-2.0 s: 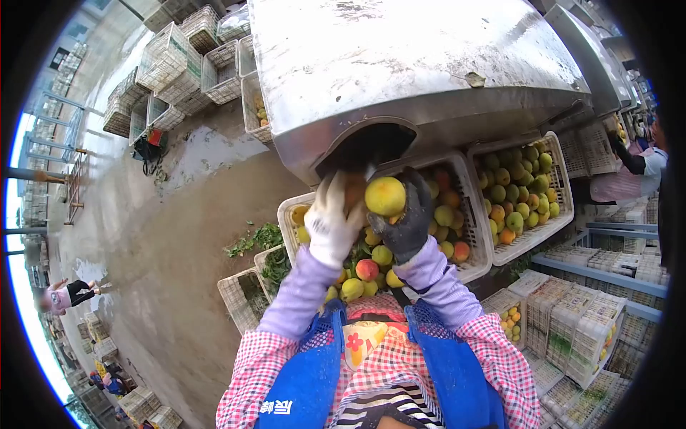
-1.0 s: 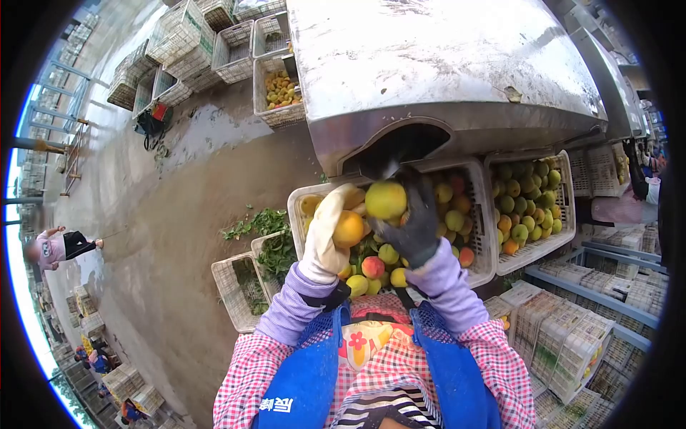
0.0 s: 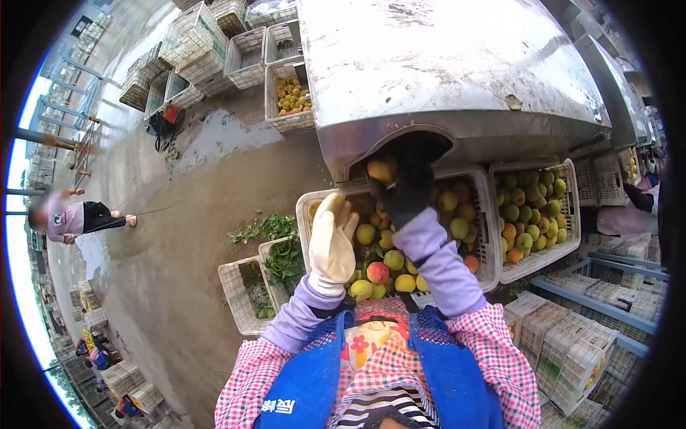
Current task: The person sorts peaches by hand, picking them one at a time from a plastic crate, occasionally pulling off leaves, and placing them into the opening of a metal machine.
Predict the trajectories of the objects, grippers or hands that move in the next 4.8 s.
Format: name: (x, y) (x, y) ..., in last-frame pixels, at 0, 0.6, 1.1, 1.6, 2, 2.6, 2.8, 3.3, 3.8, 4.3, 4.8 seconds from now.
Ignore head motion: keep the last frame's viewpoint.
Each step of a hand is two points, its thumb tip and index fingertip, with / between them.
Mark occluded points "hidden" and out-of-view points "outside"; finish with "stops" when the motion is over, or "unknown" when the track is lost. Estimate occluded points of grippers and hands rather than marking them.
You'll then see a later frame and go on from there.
red peach with a leaf: hidden (419, 228) (395, 250) (383, 181) hidden hidden hidden hidden hidden hidden hidden
yellow blushed peach: (316, 209) (320, 209) (372, 258) (353, 233) (350, 220) (384, 161) hidden hidden hidden hidden hidden
yellow-green peach: hidden hidden hidden hidden hidden hidden hidden hidden (403, 244) (401, 226) hidden
yellow peach: hidden hidden hidden hidden hidden hidden hidden hidden (381, 264) (378, 251) (357, 228)
left hand: (325, 217)/(334, 196) (351, 222)/(335, 205) (374, 238)/(391, 235) (340, 216)/(352, 202) (350, 219)/(352, 198) (314, 219)/(335, 201) (330, 219)/(340, 207) (402, 223)/(398, 204) (395, 263)/(399, 236) (386, 227)/(397, 212) (338, 205)/(354, 197)
right hand: (373, 178)/(390, 155) (413, 227)/(420, 204) (393, 267)/(395, 234) (372, 188)/(394, 164) (363, 221)/(376, 173) (375, 164)/(389, 148) (371, 151)/(377, 137) (419, 233)/(422, 217) (394, 266)/(408, 226) (383, 248)/(414, 204) (372, 185)/(388, 146)

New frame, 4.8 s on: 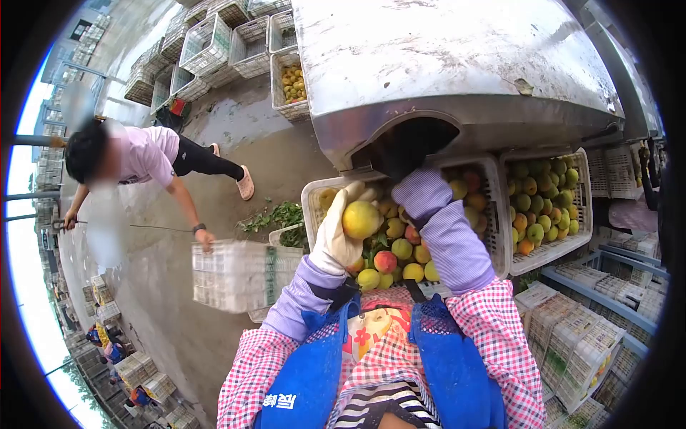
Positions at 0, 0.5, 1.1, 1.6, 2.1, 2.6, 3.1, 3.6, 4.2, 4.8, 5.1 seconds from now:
yellow peach: (361, 219) (377, 224) hidden hidden hidden hidden hidden hidden hidden hidden hidden
orange-red peach: (430, 242) (430, 242) (430, 242) (416, 246) (384, 153) hidden hidden hidden hidden hidden hidden
red and yellow peach: (385, 262) (385, 262) (385, 262) (378, 256) (355, 221) (368, 222) (382, 158) hidden hidden hidden hidden
orange-yellow peach: hidden hidden hidden hidden hidden hidden hidden hidden (371, 256) (356, 216) (362, 223)
left hand: (341, 195)/(358, 187) (396, 236)/(385, 192) (385, 233)/(381, 214) (381, 233)/(401, 239) (337, 197)/(357, 189) (355, 196)/(379, 197) (334, 189)/(358, 182) (381, 236)/(386, 218) (376, 229)/(383, 215) (339, 193)/(354, 178) (364, 206)/(363, 178)
right hand: (376, 174)/(392, 133) (369, 245)/(385, 197) (386, 147)/(402, 122) (408, 267)/(419, 226) (369, 171)/(392, 142) (364, 245)/(379, 201) (370, 169)/(392, 138) (407, 218)/(399, 202) (389, 245)/(399, 203) (377, 173)/(394, 139) (353, 247)/(373, 200)

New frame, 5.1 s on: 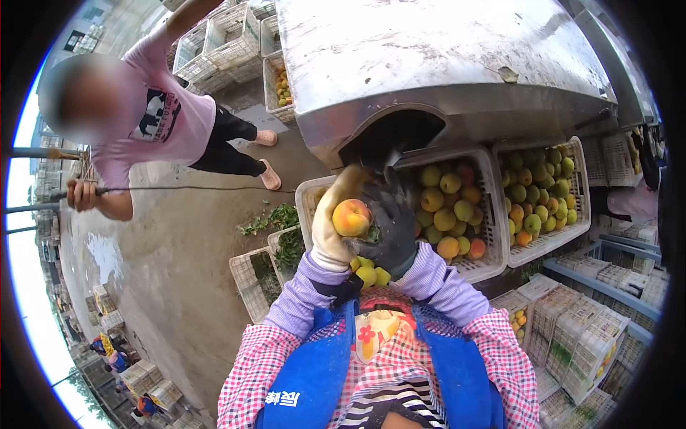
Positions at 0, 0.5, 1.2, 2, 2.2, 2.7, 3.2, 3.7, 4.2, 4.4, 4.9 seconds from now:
orange-yellow peach: (352, 218) (369, 144) hidden hidden hidden hidden hidden hidden hidden hidden hidden
yellow peach with long leaves: hidden hidden hidden (421, 239) (424, 240) (430, 235) (385, 201) hidden hidden hidden hidden
yellow blushed peach with a leaf: hidden hidden hidden hidden hidden (384, 232) (370, 251) (353, 232) (367, 220) (365, 209) (374, 195)
left hand: (353, 201)/(351, 173) (324, 197)/(333, 184) (341, 234)/(346, 222) (395, 208)/(409, 183) (404, 193)/(414, 177) (386, 214)/(398, 211) (381, 216)/(374, 185) (351, 211)/(351, 192) (332, 192)/(347, 176) (345, 201)/(366, 191) (352, 195)/(365, 171)
right hand: (345, 242)/(362, 194) (362, 142)/(376, 116) (389, 230)/(393, 212) (424, 249)/(422, 223) (420, 253)/(423, 223) (422, 255)/(428, 215) (373, 220)/(394, 177) (371, 159)/(388, 129) (357, 247)/(375, 198) (370, 229)/(386, 190) (367, 216)/(390, 170)

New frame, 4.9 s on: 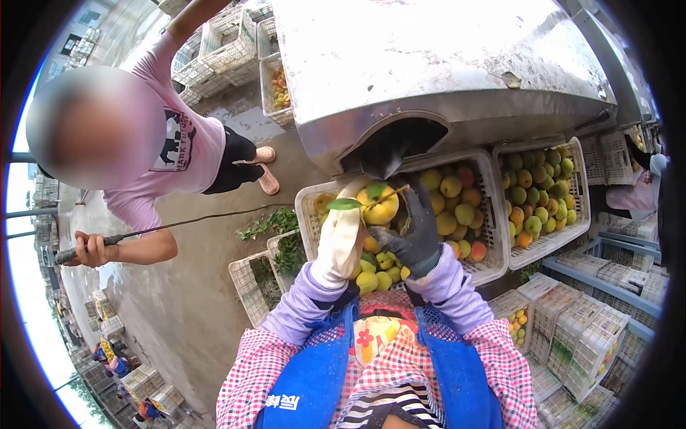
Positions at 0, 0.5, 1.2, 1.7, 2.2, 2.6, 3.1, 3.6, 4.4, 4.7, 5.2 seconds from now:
yellow blushed peach with a leaf: (377, 204) (374, 146) hidden hidden hidden hidden hidden hidden hidden hidden hidden
red and yellow peach: hidden hidden hidden (379, 339) (379, 339) (379, 339) (379, 339) (379, 339) (406, 238) (399, 249) (406, 304)
pale green peach: hidden hidden hidden hidden (399, 288) (399, 288) (399, 288) (399, 288) (377, 281) (366, 278) (378, 306)
left hand: (355, 205)/(367, 180) (339, 205)/(346, 191) (394, 253)/(393, 252) (379, 308)/(380, 304) (355, 352)/(363, 319) (307, 330)/(304, 307) (363, 313)/(351, 286) (352, 317)/(336, 295) (408, 257)/(402, 240) (375, 249)/(391, 254) (387, 279)/(390, 253)
right hand: (370, 225)/(392, 178) (371, 153)/(394, 122) (401, 252)/(369, 249) (400, 287)/(353, 315) (373, 304)/(369, 303) (343, 343)/(317, 311) (374, 268)/(326, 287) (333, 291)/(315, 286) (404, 242)/(403, 226) (396, 257)/(406, 222) (386, 297)/(401, 247)

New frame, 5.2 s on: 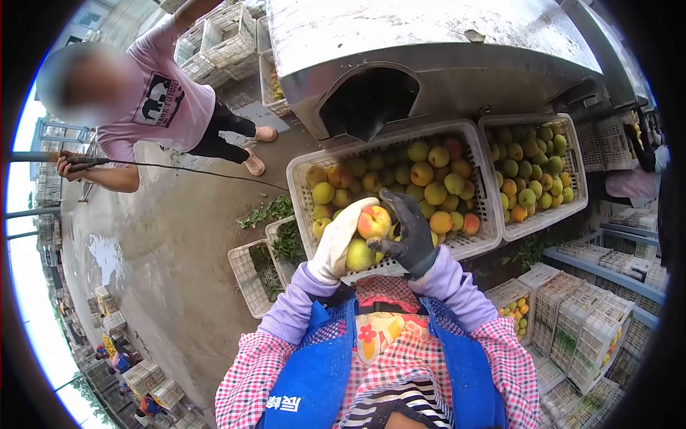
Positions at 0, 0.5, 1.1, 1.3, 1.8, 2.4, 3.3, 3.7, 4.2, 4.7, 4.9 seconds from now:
red and yellow peach: (374, 222) (338, 111) hidden hidden hidden hidden hidden hidden hidden hidden hidden
pale green peach: (359, 254) (332, 223) (357, 204) (358, 189) hidden hidden hidden hidden hidden hidden hidden
yellow peach: (397, 237) (397, 237) (397, 237) (397, 237) (397, 237) (395, 239) (351, 104) hidden hidden hidden hidden
orange-red peach: hidden hidden hidden hidden (355, 203) (350, 199) (341, 193) (338, 182) (353, 147) hidden hidden
left hand: (369, 229)/(371, 204) (327, 191)/(341, 178) (341, 183)/(362, 175) (338, 177)/(366, 169) (331, 189)/(327, 171) (368, 236)/(373, 218) (346, 179)/(346, 160) (321, 164)/(336, 152) (331, 161)/(344, 152) (362, 202)/(358, 182) (373, 222)/(377, 205)
right hand: (367, 246)/(382, 198) (349, 129)/(363, 104) (350, 226)/(360, 180) (351, 216)/(372, 171) (351, 111)/(362, 94) (401, 246)/(389, 230) (355, 130)/(369, 101) (337, 191)/(351, 140) (344, 163)/(361, 130) (399, 153)/(398, 133) (417, 183)/(414, 167)

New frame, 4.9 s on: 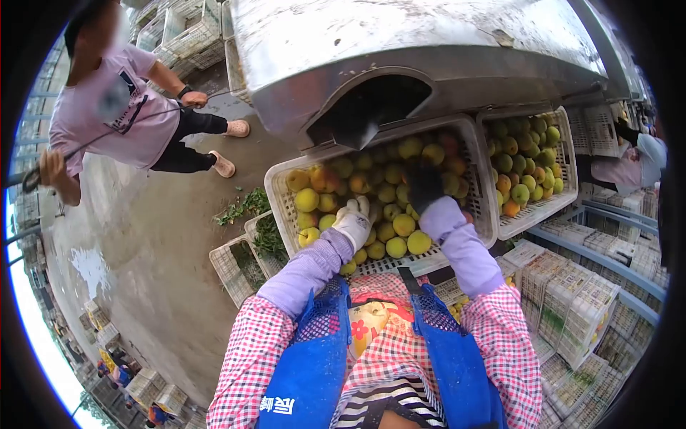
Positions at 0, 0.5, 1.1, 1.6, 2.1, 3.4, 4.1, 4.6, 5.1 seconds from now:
green and red peach: hidden (349, 227) (347, 232) (327, 203) (354, 149) hidden hidden hidden hidden
yellow peach: (307, 199) (307, 199) (307, 199) hidden hidden (335, 237) (323, 198) (359, 199) (347, 123)
left hand: (364, 227)/(366, 208) (357, 218)/(362, 211) (352, 219)/(343, 172) (301, 178)/(321, 163) (303, 190)/(312, 172) (347, 220)/(349, 194) (302, 176)/(321, 164) (339, 194)/(342, 170) (300, 187)/(298, 171)
right hand: (409, 185)/(406, 167) (404, 172)/(404, 161) (356, 198)/(382, 152) (329, 191)/(343, 129) (345, 164)/(362, 126) (356, 232)/(363, 180) (340, 141)/(365, 89) (352, 214)/(360, 177) (338, 131)/(359, 107)

